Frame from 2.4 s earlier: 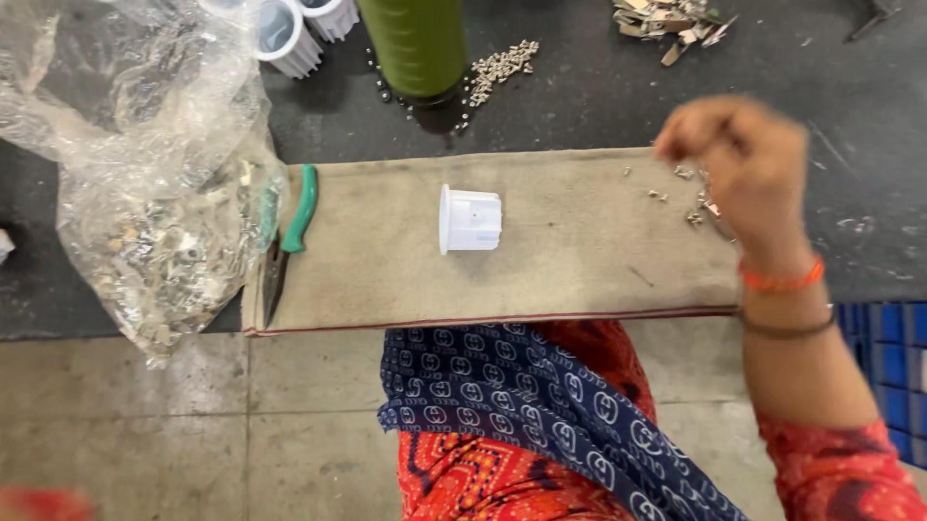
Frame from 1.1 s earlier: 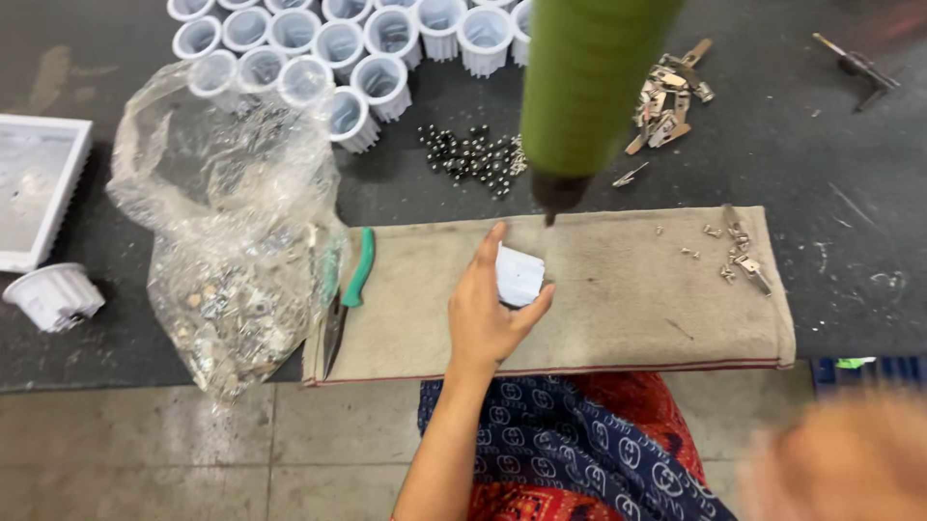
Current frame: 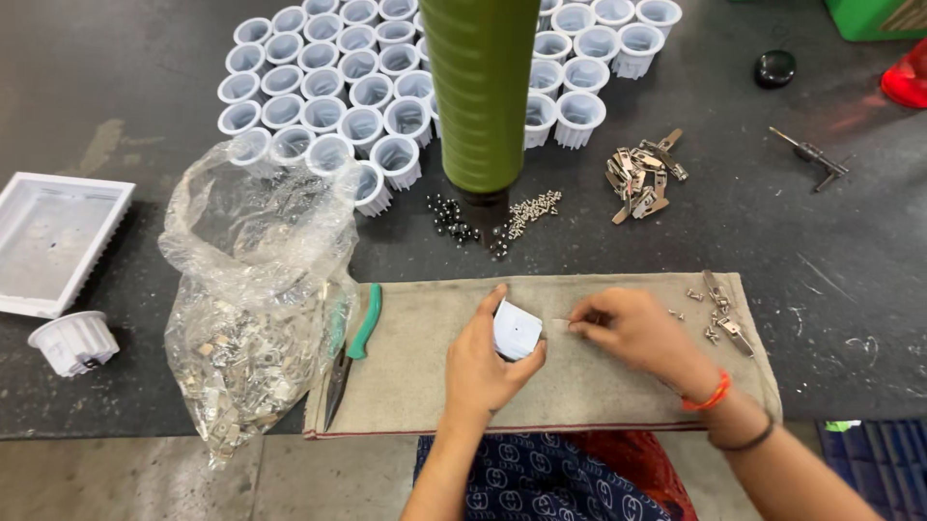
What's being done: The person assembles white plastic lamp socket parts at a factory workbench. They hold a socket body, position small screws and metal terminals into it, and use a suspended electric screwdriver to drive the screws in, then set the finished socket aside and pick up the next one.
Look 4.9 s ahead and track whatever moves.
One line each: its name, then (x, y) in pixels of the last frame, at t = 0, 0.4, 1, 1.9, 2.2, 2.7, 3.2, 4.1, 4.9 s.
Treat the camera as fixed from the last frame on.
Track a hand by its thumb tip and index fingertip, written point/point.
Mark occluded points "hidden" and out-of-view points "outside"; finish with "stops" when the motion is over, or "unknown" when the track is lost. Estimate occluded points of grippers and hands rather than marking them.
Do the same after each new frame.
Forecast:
metal terminal clip: (577, 324) (582, 320) (533, 328) (544, 332) (524, 326) (530, 324) (532, 323) (529, 328) (533, 315)
left hand: (542, 346)/(499, 287) (543, 351)/(502, 295) (550, 354)/(511, 289) (546, 353)/(516, 283) (538, 345)/(517, 290) (550, 337)/(532, 288) stops
right hand: (581, 326)/(579, 315) (597, 338)/(596, 323) (542, 346)/(544, 324) (532, 341)/(534, 324) (528, 336)/(532, 327) (567, 308)/(558, 294) (564, 328)/(554, 313) (566, 201)/(566, 181) (546, 337)/(541, 324)

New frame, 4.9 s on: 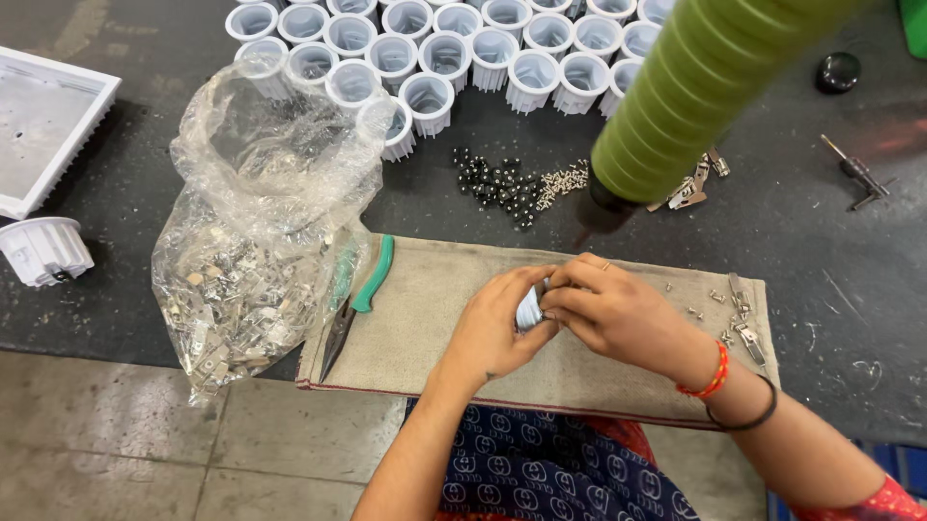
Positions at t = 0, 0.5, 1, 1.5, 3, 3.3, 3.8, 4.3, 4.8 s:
white plastic socket body: (532, 307) (535, 304) (547, 300) (549, 302) (549, 302) (550, 302) (562, 304) (570, 307) (503, 330)
green electric screwdriver: (688, 80) (688, 80) (688, 80) (780, 160) (770, 211) (772, 215) (789, 291) (797, 305) (822, 212)
metal terminal clip: (543, 295) (548, 303) (553, 301) (554, 302) (555, 304) (556, 303) (567, 304) (574, 309) hidden
left hand: (556, 325)/(549, 270) (557, 325)/(552, 265) (567, 319)/(557, 263) (570, 319)/(558, 265) (572, 319)/(561, 262) (573, 319)/(561, 262) (581, 323)/(569, 265) (587, 326)/(572, 270) (521, 366)/(478, 293)
right hand: (554, 319)/(551, 306) (553, 304)/(558, 297) (710, 198)/(689, 178) (651, 184)/(678, 152) (634, 235)/(665, 208) (641, 239)/(673, 211) (662, 280)/(710, 241) (673, 300)/(720, 269) (721, 233)/(755, 203)

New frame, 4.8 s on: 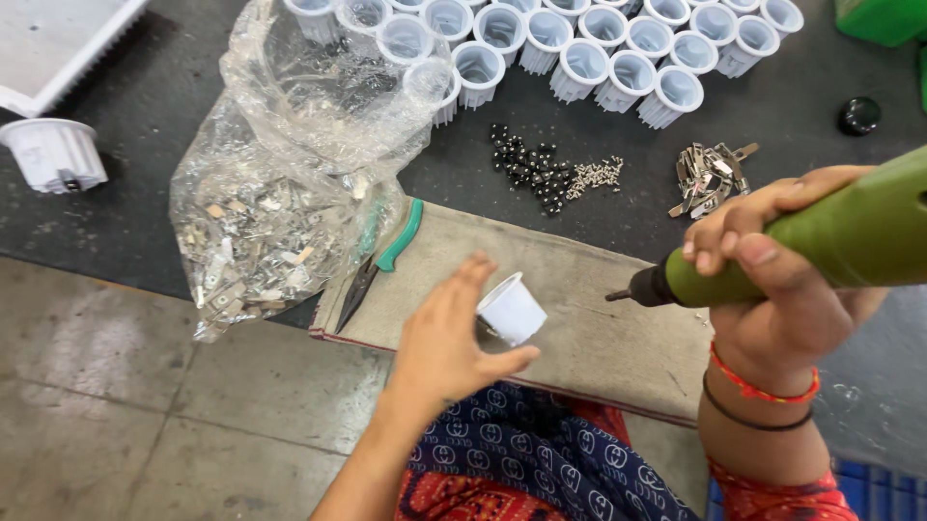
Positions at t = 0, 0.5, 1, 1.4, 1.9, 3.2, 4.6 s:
white plastic socket body: (511, 311) (545, 292) (546, 294) (544, 292) (536, 295) (536, 291) (540, 289)
green electric screwdriver: (847, 234) (830, 247) (791, 250) (814, 204) (692, 90) stops
metal terminal clip: hidden hidden hidden hidden hidden (618, 273) (547, 287)
left hand: (524, 348)/(493, 272) (564, 316)/(542, 248) (566, 318)/(544, 250) (566, 315)/(543, 247) (554, 314)/(538, 249) (555, 311)/(538, 245) (558, 321)/(545, 244)
right hand: (752, 241)/(789, 218) (672, 255)/(711, 231) (646, 261)/(687, 230) (656, 241)/(686, 213) (767, 216)/(728, 185) (631, 272)/(623, 249) (553, 309)/(559, 290)

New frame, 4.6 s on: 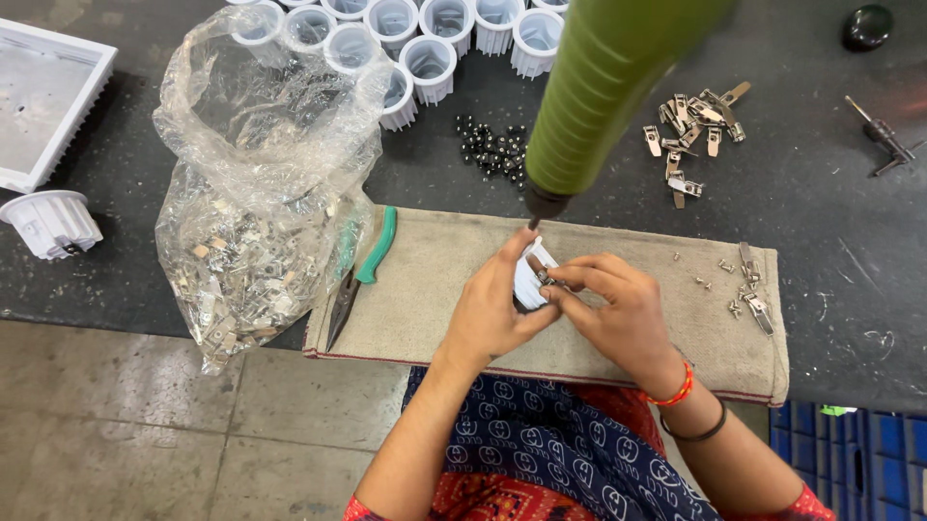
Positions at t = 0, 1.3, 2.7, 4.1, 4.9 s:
white plastic socket body: (535, 275) (543, 275) (548, 272) stops
left hand: (559, 305)/(533, 229) (561, 289)/(538, 234) (571, 294)/(548, 230) stops
right hand: (552, 294)/(554, 274) (590, 165)/(590, 157) (574, 291)/(562, 274) (576, 284)/(563, 271) (579, 288)/(571, 271)

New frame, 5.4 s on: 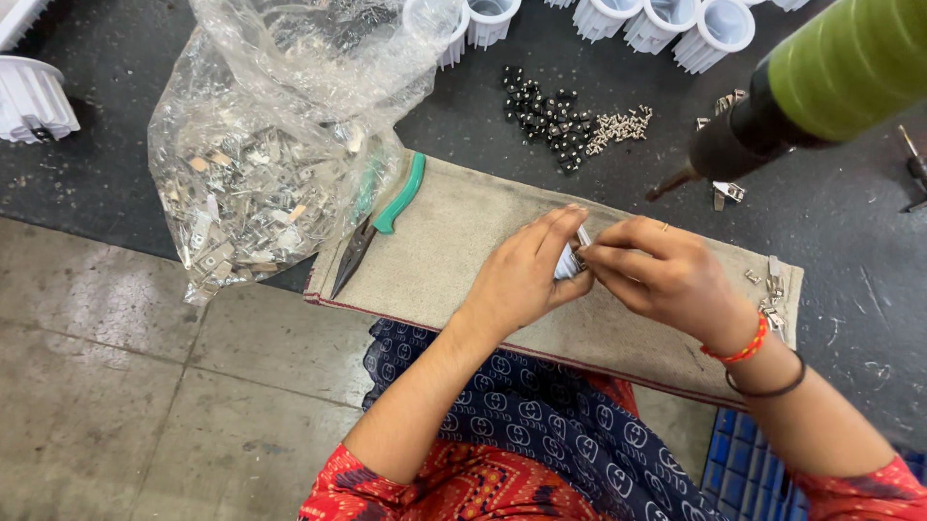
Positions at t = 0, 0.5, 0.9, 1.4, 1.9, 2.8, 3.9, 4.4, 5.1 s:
white plastic socket body: (572, 255) (571, 254) (572, 255) (575, 255) (578, 254) (584, 260) (565, 253) (575, 279) (808, 82)
green electric screwdriver: (855, 65) (855, 65) (855, 65) (821, 41) (827, 236) (831, 262) (919, 123) outside outside
metal terminal clip: (579, 253) (577, 252) (577, 250) (577, 255) (584, 256) (592, 265) (566, 247) (574, 271) hidden
left hand: (588, 275)/(579, 210) (588, 275)/(579, 210) (588, 274)/(577, 209) (593, 273)/(575, 210) (598, 273)/(582, 210) (605, 283)/(587, 220) (581, 278)/(559, 205) (579, 297)/(567, 224) (568, 241)/(559, 197)
right hand: (596, 270)/(587, 255) (605, 276)/(588, 261) (602, 273)/(589, 262) (799, 81)/(829, 36) (767, 233)/(800, 214) (761, 252)/(811, 230) (686, 224)/(717, 190) (576, 295)/(592, 278) (784, 70)/(831, 51)

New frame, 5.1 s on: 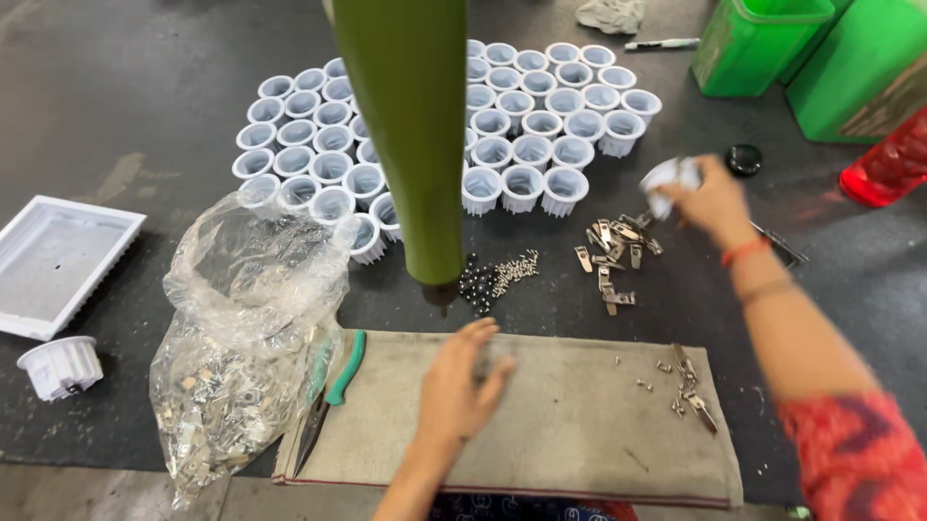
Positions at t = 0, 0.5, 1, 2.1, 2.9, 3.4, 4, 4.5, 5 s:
white plastic socket body: (671, 185) (688, 71) hidden hidden hidden hidden hidden hidden hidden
green electric screwdriver: (408, 101) (408, 101) (588, 132) (745, 242) (743, 261) (722, 243) (684, 240) (723, 200) (721, 202)
white plastic socket body: (362, 239) (364, 233) (499, 380) (502, 397) stops
left hand: (512, 359)/(493, 323) (384, 236)/(376, 234) (479, 350)/(482, 344) (522, 418)/(526, 352) (524, 420)/(527, 353) (527, 419)/(528, 350) (457, 318)/(477, 284) (430, 262)/(433, 256) (426, 257)/(429, 250)
right hand: (650, 180)/(681, 159) (699, 125)/(703, 107) (502, 285)/(506, 207) (571, 323)/(589, 296) (560, 342)/(578, 309) (553, 329)/(572, 300) (540, 332)/(555, 305) (585, 301)/(595, 269) (581, 311)/(597, 277)

